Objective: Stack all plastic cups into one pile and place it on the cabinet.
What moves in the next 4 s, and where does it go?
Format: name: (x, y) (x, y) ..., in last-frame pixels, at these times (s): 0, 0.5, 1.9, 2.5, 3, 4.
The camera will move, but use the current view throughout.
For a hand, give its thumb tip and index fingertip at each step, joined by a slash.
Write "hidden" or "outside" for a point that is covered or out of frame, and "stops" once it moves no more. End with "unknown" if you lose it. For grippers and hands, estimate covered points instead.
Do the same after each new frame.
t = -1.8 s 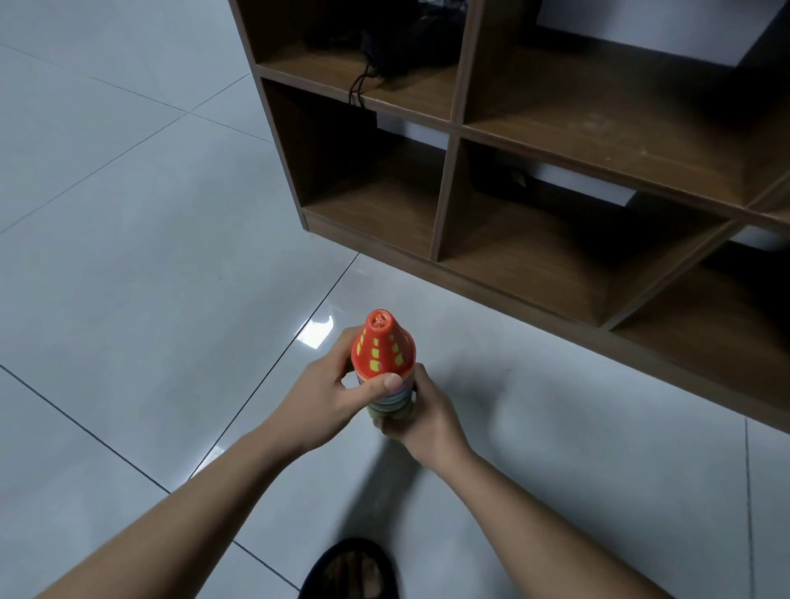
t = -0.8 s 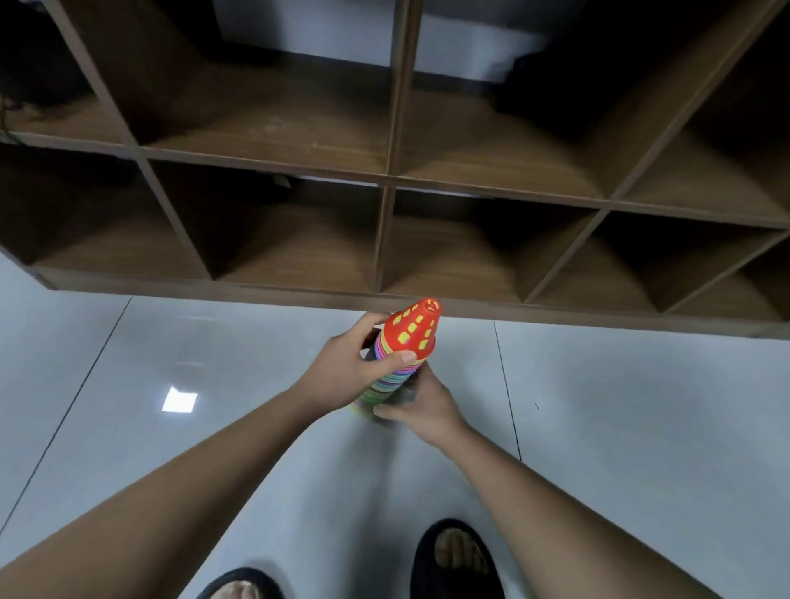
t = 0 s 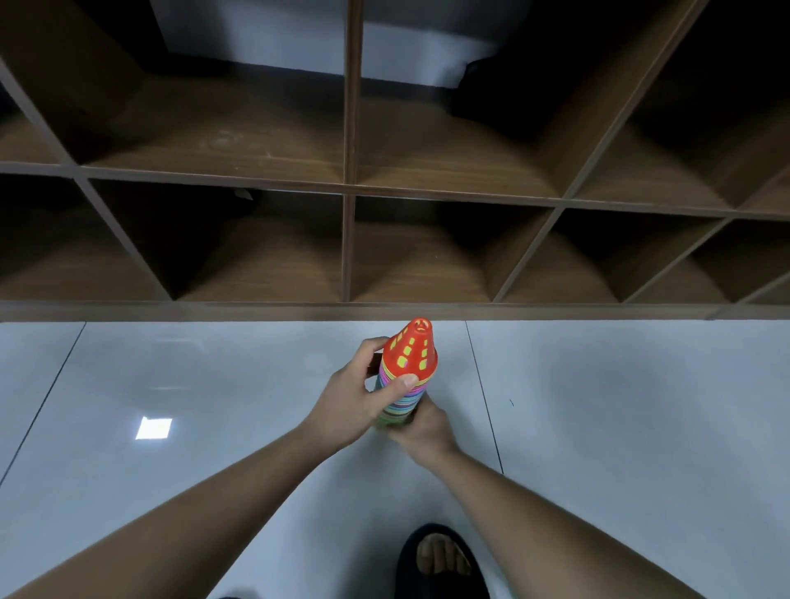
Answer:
red-topped stack of plastic cups: (405, 372) (409, 400) stops
yellow-topped stack of plastic cups: hidden outside (566, 587) (530, 541) (571, 406) (427, 327)
left hand: (414, 376)/(398, 343) (463, 347)/(449, 299) outside/(607, 571) (545, 548)/(550, 517) (613, 419)/(611, 370) (481, 317)/(463, 281)
right hand: (373, 423)/(395, 391) (501, 389)/(502, 352) outside/(565, 593) (517, 584)/(551, 548) (555, 469)/(600, 411) (414, 377)/(443, 352)

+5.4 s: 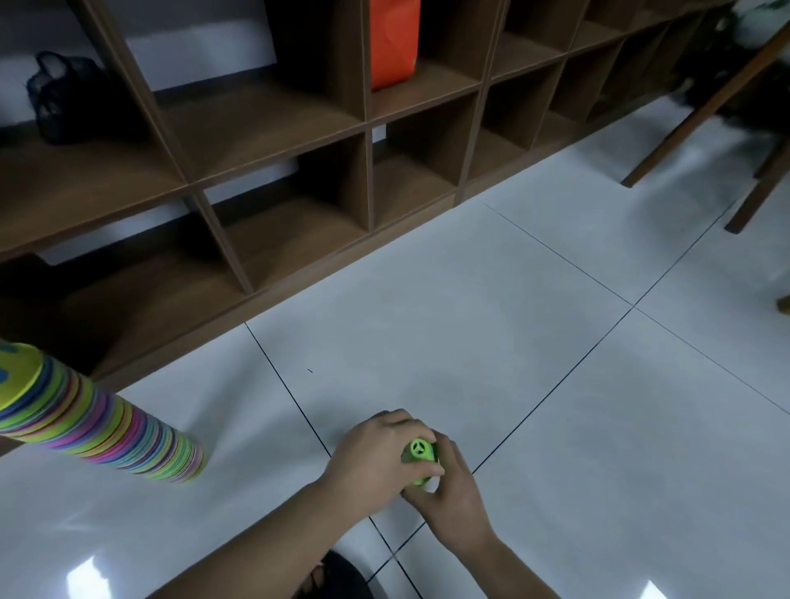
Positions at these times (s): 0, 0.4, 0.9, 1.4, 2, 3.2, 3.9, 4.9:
red-topped stack of plastic cups: (151, 447) (151, 447) (151, 447) (151, 447) (151, 447) (83, 455) (58, 432) outside
yellow-topped stack of plastic cups: (49, 401) (49, 401) (49, 401) (49, 401) (49, 401) outside outside hidden
green-topped stack of plastic cups: (421, 461) (406, 455) (386, 444) (257, 333) outside outside outside hidden
left hand: (440, 462)/(433, 438) (407, 447)/(409, 428) (372, 431)/(370, 411) (242, 313)/(229, 267) outside outside outside unknown
right hand: (400, 482)/(415, 441) (384, 485)/(406, 440) (387, 489)/(402, 444) (267, 392)/(285, 344) outside (132, 491)/(159, 440) (139, 470)/(140, 424) outside

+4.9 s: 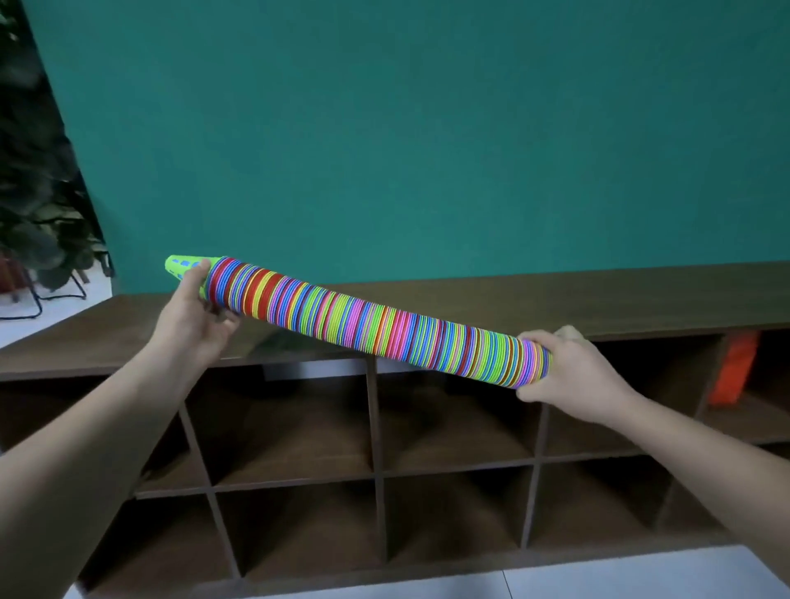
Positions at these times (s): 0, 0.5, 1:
red-topped stack of plastic cups: (467, 351) (439, 303) (429, 284)
yellow-topped stack of plastic cups: (342, 320) (338, 302) (344, 284)
green-topped stack of plastic cups: (242, 288) (262, 294) (284, 284)
left hand: (212, 262)/(219, 272) (240, 280)/(244, 286) (269, 292)/(266, 302)
right hand: (518, 397)/(514, 343) (481, 321)/(473, 288) (469, 303)/(471, 264)

